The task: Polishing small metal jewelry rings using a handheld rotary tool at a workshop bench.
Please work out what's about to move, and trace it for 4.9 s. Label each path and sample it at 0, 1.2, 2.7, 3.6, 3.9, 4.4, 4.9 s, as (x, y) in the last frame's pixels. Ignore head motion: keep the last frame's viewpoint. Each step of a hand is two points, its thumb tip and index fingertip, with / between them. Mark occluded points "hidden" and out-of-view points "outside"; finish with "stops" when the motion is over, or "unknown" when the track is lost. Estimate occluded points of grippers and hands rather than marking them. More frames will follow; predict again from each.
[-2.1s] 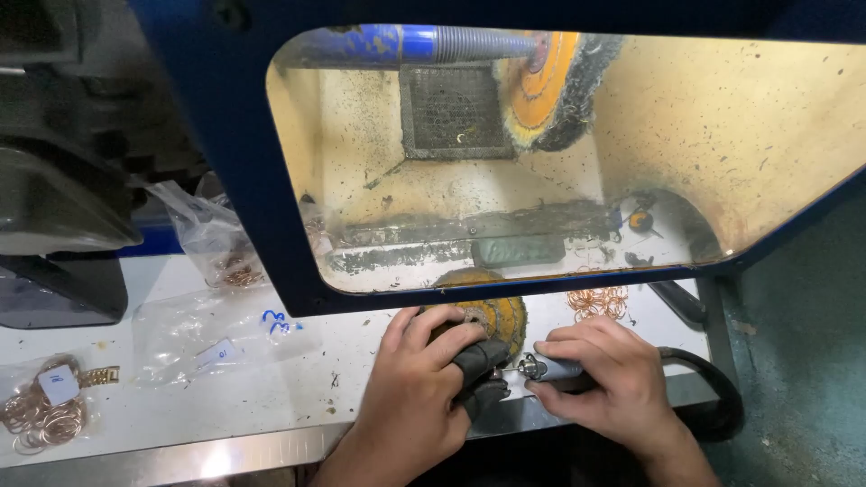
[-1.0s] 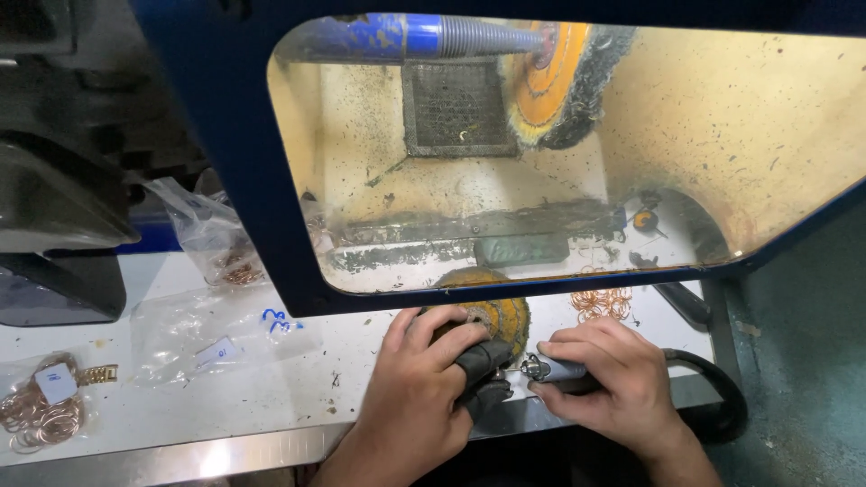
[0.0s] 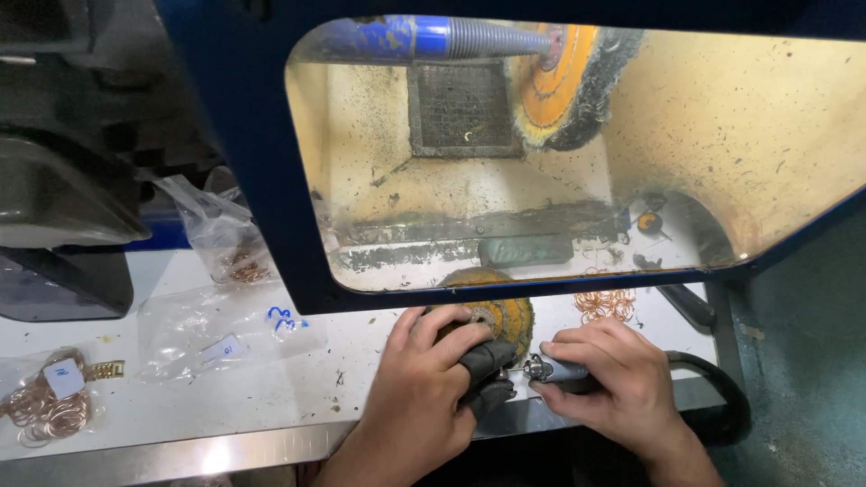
handheld rotary tool: (559, 369) (715, 345) (539, 356) (546, 326) (566, 342) (521, 330) (558, 351)
small copper ring: hidden hidden hidden (494, 368) (498, 371) (476, 368) (497, 378)
left hand: (462, 400)/(479, 379) (399, 373)/(378, 326) (370, 371)/(347, 315) (461, 393)/(482, 357) (459, 390)/(483, 353) (448, 396)/(457, 347) (465, 391)/(472, 371)
right hand: (531, 381)/(548, 349) (698, 341)/(730, 320) (514, 374)/(516, 343) (499, 367)/(529, 306) (508, 370)/(540, 319) (483, 368)/(505, 310) (509, 379)/(538, 334)

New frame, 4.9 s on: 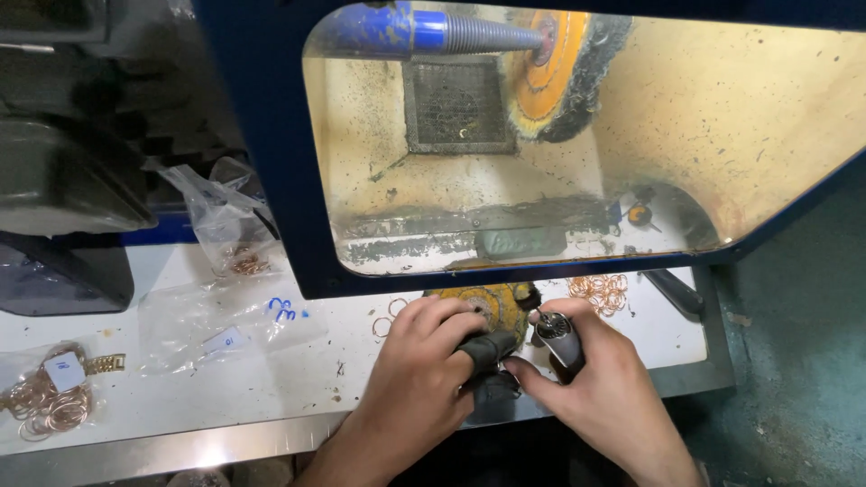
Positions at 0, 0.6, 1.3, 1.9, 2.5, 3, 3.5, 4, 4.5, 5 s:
handheld rotary tool: (560, 340) (614, 332) (638, 333) (653, 339) (566, 328) (585, 333) (559, 344) (562, 337) (583, 341) (571, 348)
small copper ring: (502, 367) (491, 358) (492, 356) stops
small copper ring: hidden hidden hidden (609, 324) (518, 337) (541, 336) (519, 343) (524, 343) (541, 347) (533, 346)
left hand: (471, 380)/(478, 360) (448, 387)/(450, 376) (466, 370)/(465, 363) (458, 376)/(468, 361) (461, 378)/(473, 357) stops
right hand: (513, 368)/(541, 323) (572, 335)/(600, 311) (601, 334)/(631, 307) (612, 336)/(636, 318) (526, 338)/(545, 303) (546, 335)/(557, 308) (523, 347)/(544, 311) (529, 347)/(548, 308) (548, 355)/(566, 314) (540, 356)/(550, 326)

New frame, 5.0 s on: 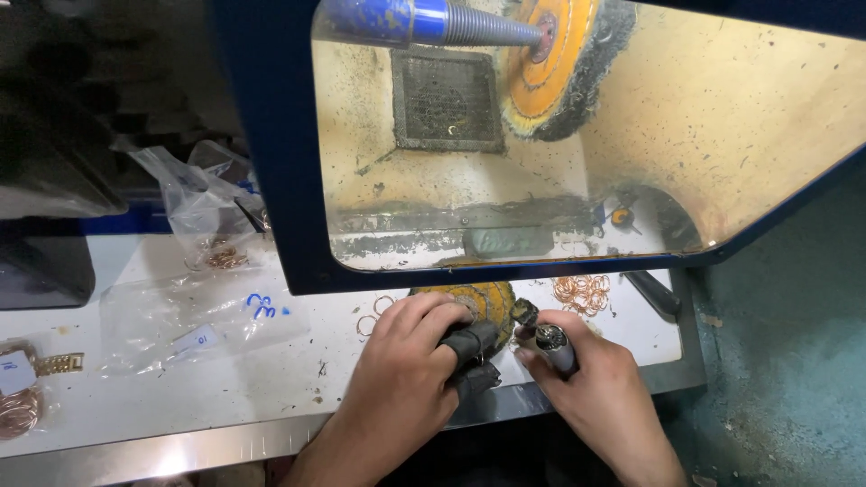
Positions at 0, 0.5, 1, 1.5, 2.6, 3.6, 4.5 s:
handheld rotary tool: (555, 349) (541, 325) (535, 330) (545, 353) (550, 334) (526, 312) (529, 308)
small copper ring: (518, 346) (501, 333) (499, 338) (497, 352) hidden hidden hidden
right hand: (524, 357)/(535, 326) (505, 336)/(518, 304) (504, 341)/(520, 303) (506, 350)/(529, 328) (499, 351)/(537, 313) (477, 362)/(506, 289) (477, 360)/(512, 286)

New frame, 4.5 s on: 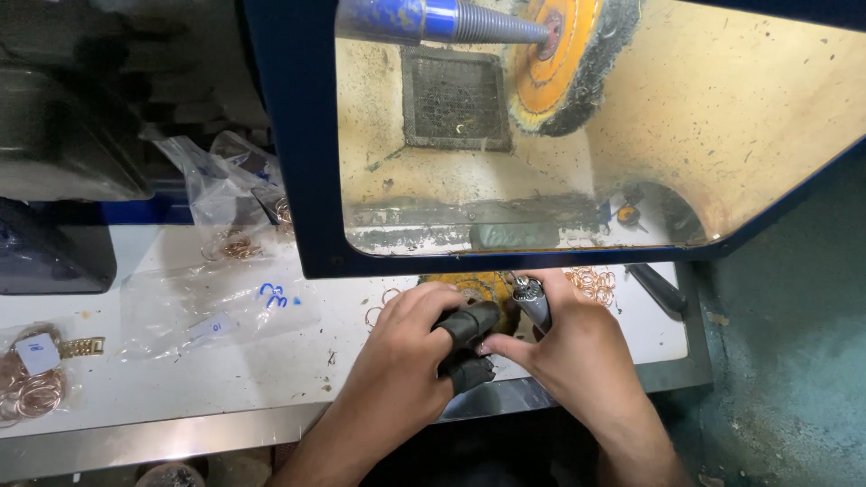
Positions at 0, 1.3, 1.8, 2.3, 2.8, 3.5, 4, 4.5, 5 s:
handheld rotary tool: (533, 302) (543, 319) (529, 340) (549, 331) (558, 329) (559, 325) (559, 323) (556, 326) (568, 299)
left hand: (441, 363)/(450, 348) (459, 355)/(448, 337) (463, 361)/(447, 347) (457, 366)/(463, 353) (454, 375)/(469, 350) (449, 373)/(464, 356) (452, 376)/(465, 354) (449, 377)/(460, 358) (458, 370)/(456, 353)
right hand: (482, 352)/(517, 281) (499, 332)/(531, 296) (505, 347)/(514, 315) (504, 344)/(542, 304) (506, 346)/(542, 304) (500, 359)/(547, 299) (506, 353)/(548, 294) (500, 358)/(546, 297) (548, 303)/(574, 275)

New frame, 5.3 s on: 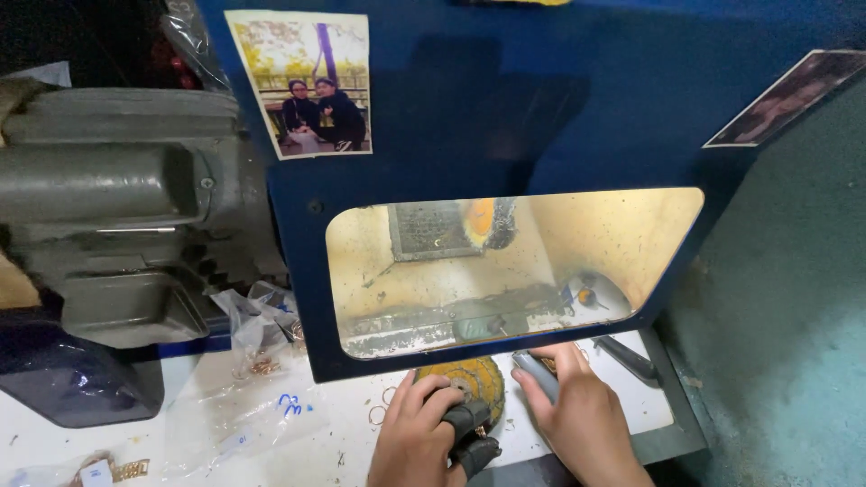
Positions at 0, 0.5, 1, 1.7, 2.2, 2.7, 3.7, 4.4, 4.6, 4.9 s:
handheld rotary tool: (537, 375) (556, 403) (545, 424) (535, 424) stops
left hand: (454, 456)/(449, 441) (467, 457)/(466, 435) (460, 457)/(464, 435) (457, 454)/(466, 430) (462, 451)/(471, 428) (453, 461)/(464, 439) stops
right hand: (519, 377)/(537, 359) (552, 415)/(555, 387) (524, 434)/(536, 407) (513, 438)/(525, 406) stops

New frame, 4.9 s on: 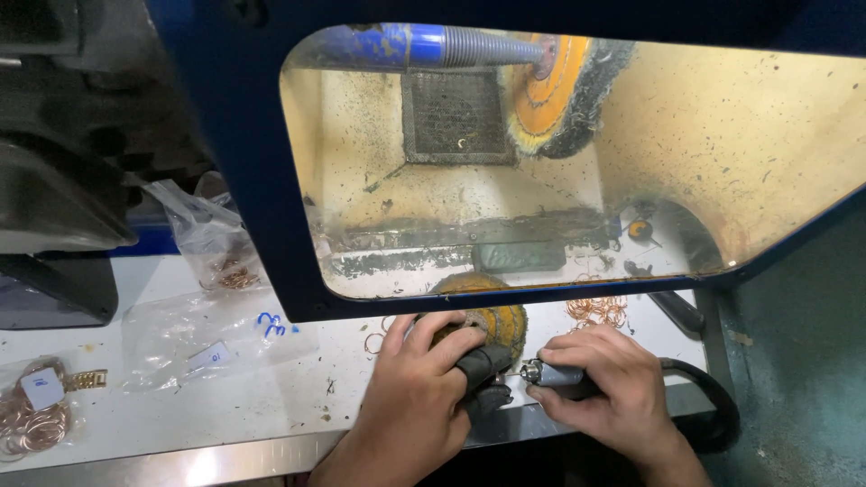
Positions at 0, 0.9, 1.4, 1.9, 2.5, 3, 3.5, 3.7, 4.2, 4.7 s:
handheld rotary tool: (553, 373) (555, 375) (556, 375) (554, 376) (554, 374) (556, 376) (554, 375) (555, 377) (635, 358) (633, 354)
left hand: (455, 405)/(470, 382) (454, 402)/(473, 377) (462, 397)/(472, 380) (458, 399)/(475, 376) (466, 394)/(474, 378) (460, 402)/(475, 379) (456, 402)/(475, 378) (467, 400)/(477, 379) (469, 397)/(476, 386) (478, 379)/(484, 377)
right hand: (527, 388)/(546, 357) (527, 390)/(548, 359) (526, 388)/(545, 356) (525, 390)/(548, 359) (526, 387)/(544, 356) (526, 391)/(546, 359) (527, 388)/(545, 358) (527, 390)/(545, 359) (609, 355)/(645, 342) (611, 349)/(645, 340)

